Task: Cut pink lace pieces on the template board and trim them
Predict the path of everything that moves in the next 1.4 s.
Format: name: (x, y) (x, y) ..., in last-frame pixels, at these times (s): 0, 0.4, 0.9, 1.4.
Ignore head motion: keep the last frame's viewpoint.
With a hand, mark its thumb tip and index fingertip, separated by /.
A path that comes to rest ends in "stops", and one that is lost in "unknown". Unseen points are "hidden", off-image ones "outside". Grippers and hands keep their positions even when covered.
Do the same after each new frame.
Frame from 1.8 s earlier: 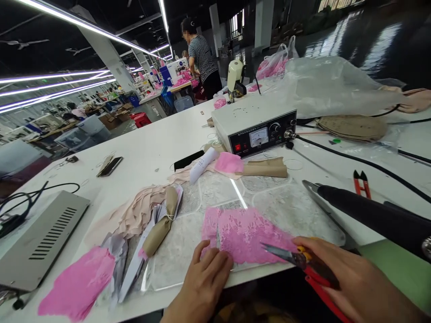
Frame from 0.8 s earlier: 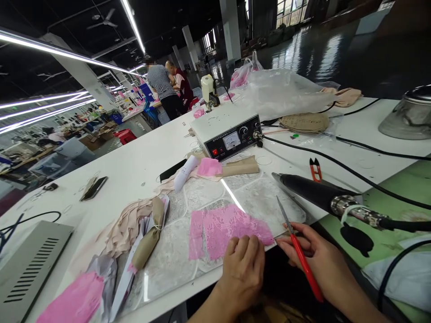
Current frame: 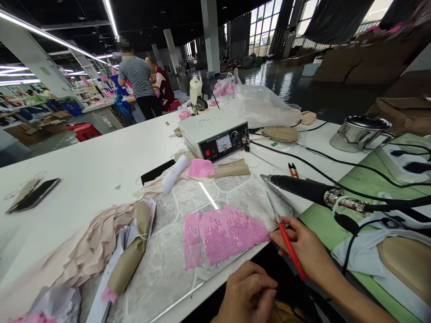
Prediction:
left hand: (272, 290)/(278, 283) (275, 287)/(264, 242) (267, 260)/(267, 240) (266, 252)/(269, 241)

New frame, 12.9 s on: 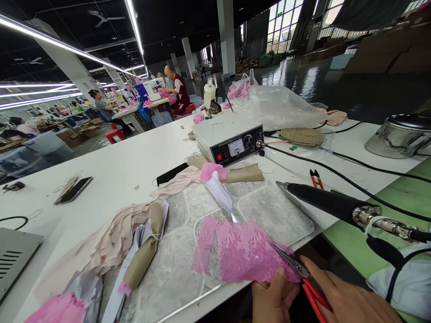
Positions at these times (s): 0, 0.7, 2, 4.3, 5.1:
red-handled scissors: (303, 275) (301, 273) (297, 269) (332, 279) (308, 264)
right hand: (330, 288)/(300, 258) (328, 286)/(298, 258) (315, 279)/(297, 258) (322, 281)/(311, 269) (291, 267)/(289, 257)

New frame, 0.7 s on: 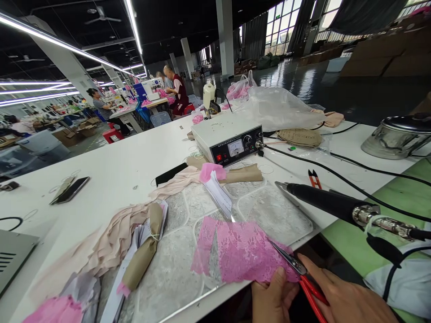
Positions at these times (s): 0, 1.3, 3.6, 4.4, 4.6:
red-handled scissors: (301, 273) (297, 268) (331, 278) (308, 263) (306, 261)
left hand: (281, 267)/(282, 261) (281, 266)/(284, 261) (282, 265)/(281, 266) (279, 266)/(276, 262) (274, 265)/(273, 262)
right hand: (327, 285)/(297, 257) (315, 279)/(297, 258) (321, 280)/(310, 268) (291, 267)/(288, 256) (292, 265)/(287, 250)

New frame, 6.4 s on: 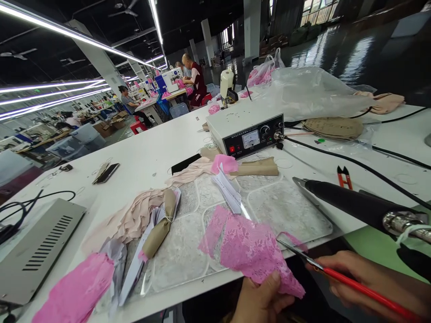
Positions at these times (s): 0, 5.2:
left hand: (278, 272)/(279, 267) (273, 281)/(277, 273)

